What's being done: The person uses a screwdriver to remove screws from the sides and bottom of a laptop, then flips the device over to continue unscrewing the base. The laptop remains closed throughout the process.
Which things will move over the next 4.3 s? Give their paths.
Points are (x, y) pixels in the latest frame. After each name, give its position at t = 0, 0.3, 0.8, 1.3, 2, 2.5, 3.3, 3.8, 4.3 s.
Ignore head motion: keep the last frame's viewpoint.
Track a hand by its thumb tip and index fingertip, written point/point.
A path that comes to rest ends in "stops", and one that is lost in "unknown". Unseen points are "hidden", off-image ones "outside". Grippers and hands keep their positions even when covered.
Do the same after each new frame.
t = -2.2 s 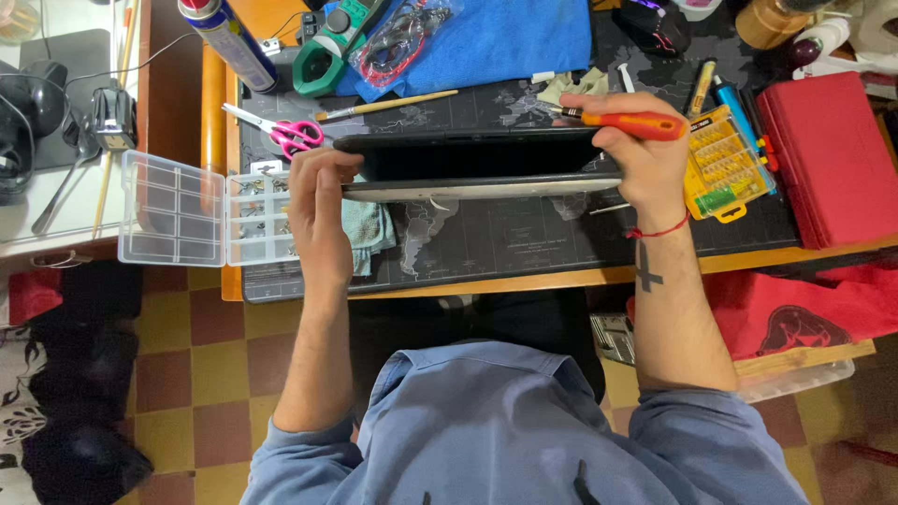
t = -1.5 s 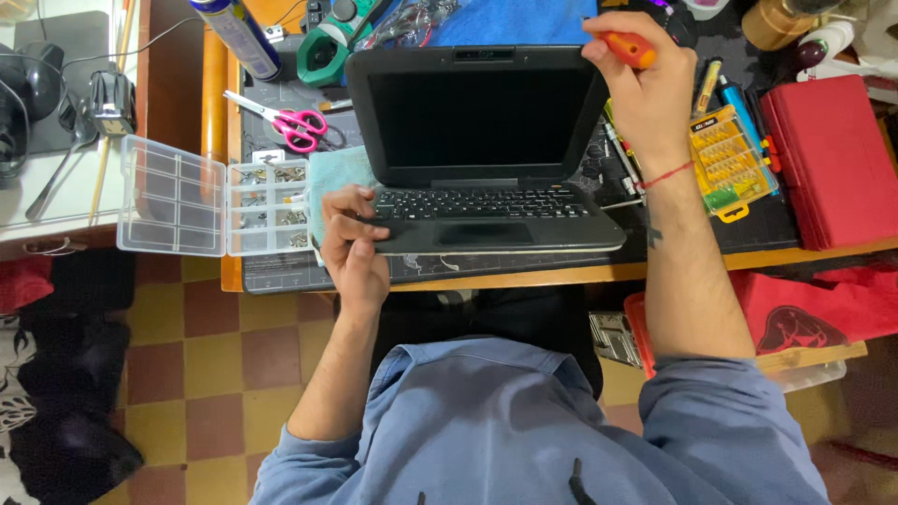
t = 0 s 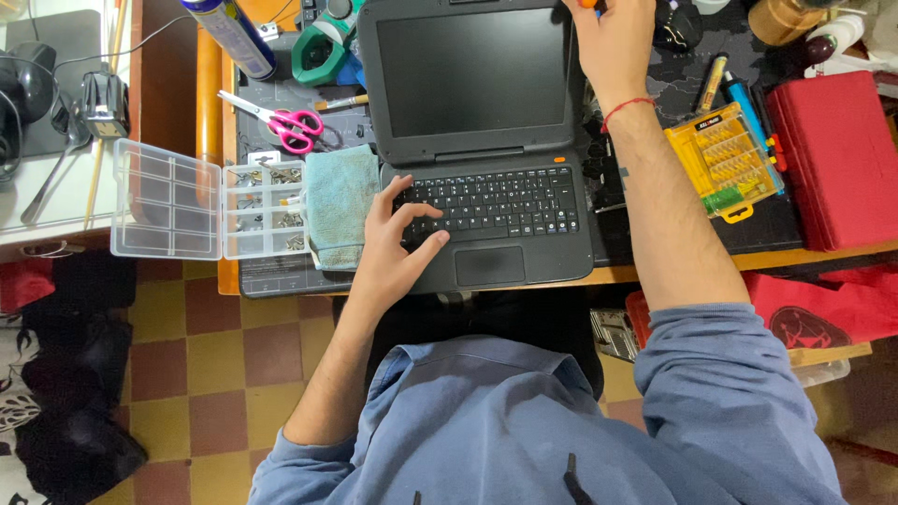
small black laptop: (477, 144) (477, 144) (478, 143) (481, 146) (482, 145) (488, 172) (494, 180) (497, 166) (495, 151)
orange-handled screwdriver: (589, 4) (616, 13) (593, 151) (602, 158) (628, 157) (634, 187) (643, 181) (637, 119) (672, 132)
left hand: (442, 235)/(439, 220) (438, 227)/(437, 210) (432, 297)/(401, 208) (426, 278)/(418, 234) (439, 273)/(417, 221) (436, 305)/(418, 249) (439, 303)/(417, 244) (422, 231)/(390, 174) (423, 185)/(411, 155)
right hand: outside/(583, 3) outside/(619, 31) (569, 148)/(566, 133) (580, 158)/(572, 142) (630, 157)/(612, 137) (632, 188)/(614, 171) (643, 181)/(619, 162) (626, 120)/(604, 110) (636, 121)/(628, 103)

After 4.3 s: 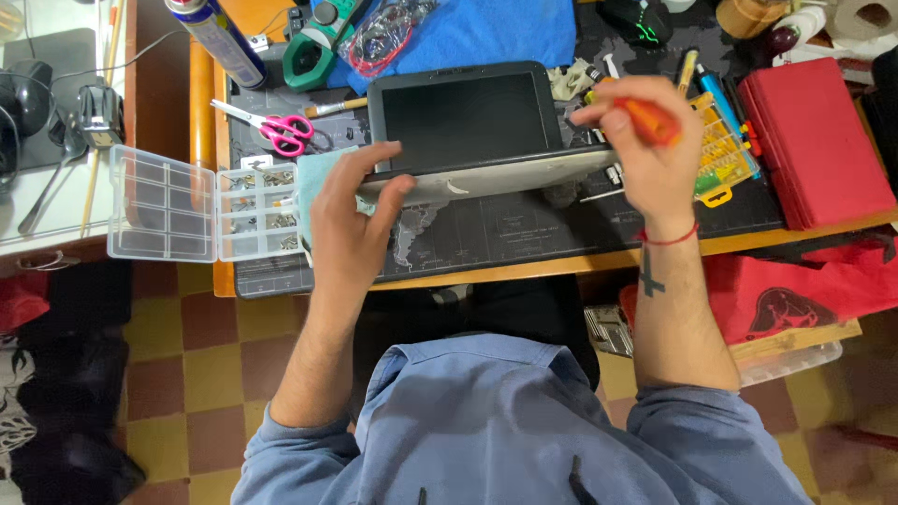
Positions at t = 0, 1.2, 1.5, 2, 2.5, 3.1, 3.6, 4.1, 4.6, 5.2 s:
small black laptop: (477, 143) (476, 142) (479, 142) (478, 141) (479, 139) (463, 149) (441, 155) stops
orange-handled screwdriver: (643, 118) (532, 174) (532, 181) (531, 175) (530, 171) (527, 170) (466, 188) (445, 190) (437, 192) (440, 198)
left hand: (410, 178)/(398, 150) (475, 168)/(471, 175) (456, 145)/(453, 150) (482, 165)/(474, 173) (483, 158)/(469, 172) (401, 176)/(402, 176) (377, 190)/(382, 189) (383, 191)/(381, 188) (386, 187)/(382, 187) (381, 183)/(379, 177)
right hand: (608, 109)/(600, 93) (499, 174)/(509, 171) (500, 181)/(509, 182) (503, 177)/(504, 176) (496, 170)/(506, 166) (499, 171)/(500, 173) (445, 189)/(436, 189) (414, 196)/(412, 187) (406, 196)/(405, 192) (407, 211)/(402, 197)

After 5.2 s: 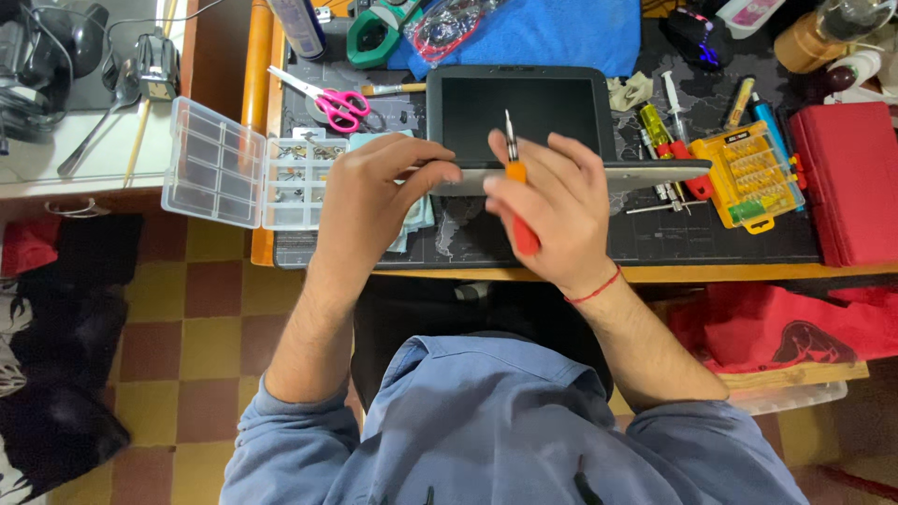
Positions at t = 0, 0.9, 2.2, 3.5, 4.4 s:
small black laptop: (522, 137) (598, 135) (585, 135) (581, 123) (557, 140)
orange-handled screwdriver: (518, 187) (739, 211) hidden hidden hidden
left hand: (454, 165)/(455, 159) (604, 184)/(632, 175) (621, 171)/(631, 160) (622, 146)/(616, 157) (541, 189)/(540, 181)
right hand: (483, 196)/(478, 181) (733, 214)/(754, 230) (629, 178)/(636, 180) (624, 164)/(635, 163) (623, 161)/(619, 172)

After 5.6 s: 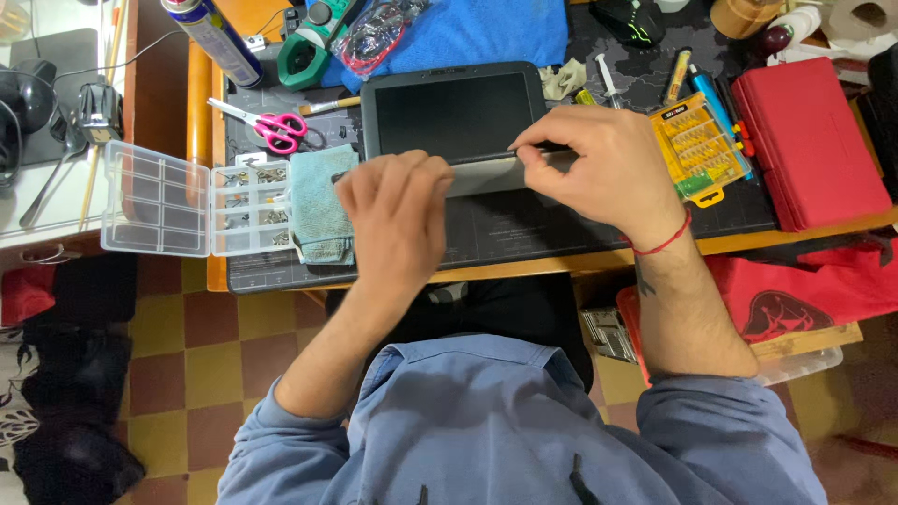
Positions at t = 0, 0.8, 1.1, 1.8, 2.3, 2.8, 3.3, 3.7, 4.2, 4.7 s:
small black laptop: (457, 140) (460, 152) (460, 153) (456, 148) (438, 147) (417, 148) (409, 146) (409, 146) (417, 160) (421, 164)
left hand: (439, 178)/(453, 168) (361, 203)/(373, 176) (361, 199)/(375, 175) (352, 196)/(356, 162) (335, 187)/(352, 183) (345, 189)/(368, 183) (339, 186)/(366, 180) (336, 182)/(365, 182) (326, 179)/(358, 191) (339, 211)/(375, 197)
right hand: (521, 144)/(520, 151) (566, 171)/(555, 172) (573, 168)/(566, 174) (575, 156)/(570, 159) (479, 188)/(450, 186) (394, 192)/(376, 199) (378, 200)/(370, 197) (367, 199)/(367, 196) (368, 223)/(368, 216) (393, 218)/(387, 226)

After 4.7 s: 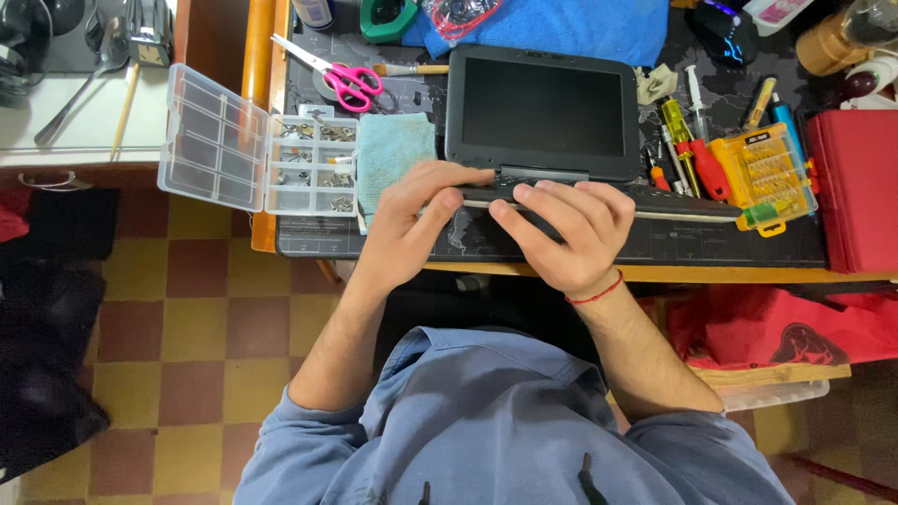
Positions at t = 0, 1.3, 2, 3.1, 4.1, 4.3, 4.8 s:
left hand: (459, 188)/(490, 178) (461, 161)/(486, 161) (448, 181)/(437, 168) (438, 158)/(441, 156) (440, 162)/(442, 183) stops
right hand: (502, 204)/(496, 211) (605, 191)/(647, 154) (615, 170)/(661, 131) (616, 168)/(660, 137) (624, 166)/(661, 143) stops

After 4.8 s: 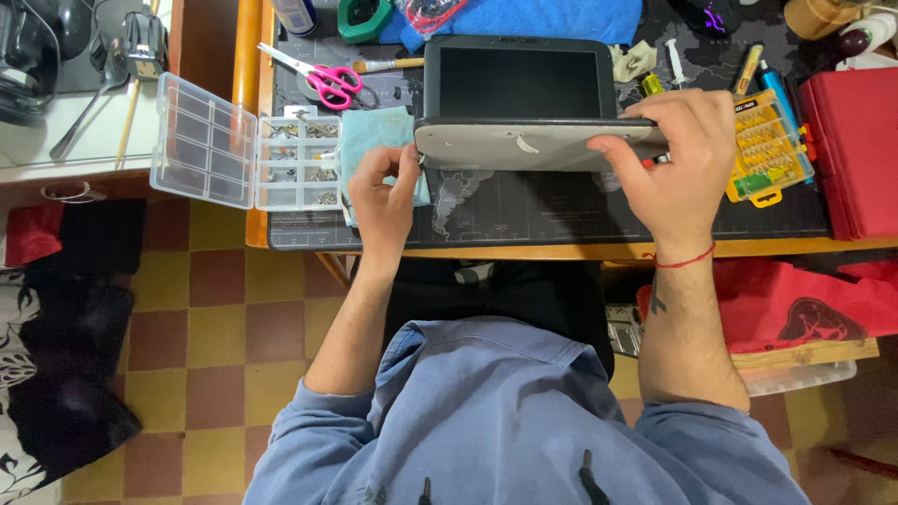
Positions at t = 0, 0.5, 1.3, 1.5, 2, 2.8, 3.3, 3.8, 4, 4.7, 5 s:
small black laptop: (529, 116) (529, 118) (531, 118) (530, 120) (530, 121) (534, 147) (560, 133) (605, 133) (621, 129) (597, 118) (577, 126)
yellow-handled screwdriver: (652, 86) (652, 86) (652, 86) (652, 86) (652, 86) (652, 86) (652, 86) (652, 86) (652, 86) (650, 96) (732, 32)
left hand: (410, 150)/(414, 172) (404, 150)/(411, 149) (405, 148)/(412, 149) (404, 148)/(412, 150) (402, 142)/(410, 170) (428, 168)/(441, 142) (562, 213)/(586, 199) (634, 189)/(662, 171) (635, 181)/(662, 166) (622, 182)/(635, 181) (613, 189)/(605, 191)
right hand: (584, 135)/(626, 117) (582, 135)/(627, 116) (590, 137)/(626, 122) (588, 137)/(625, 122) (586, 144)/(624, 131) (615, 215)/(616, 207) (619, 187)/(636, 148) (735, 155)/(736, 146) (691, 143)/(692, 140) (640, 111)/(658, 116) (715, 60)/(732, 41)

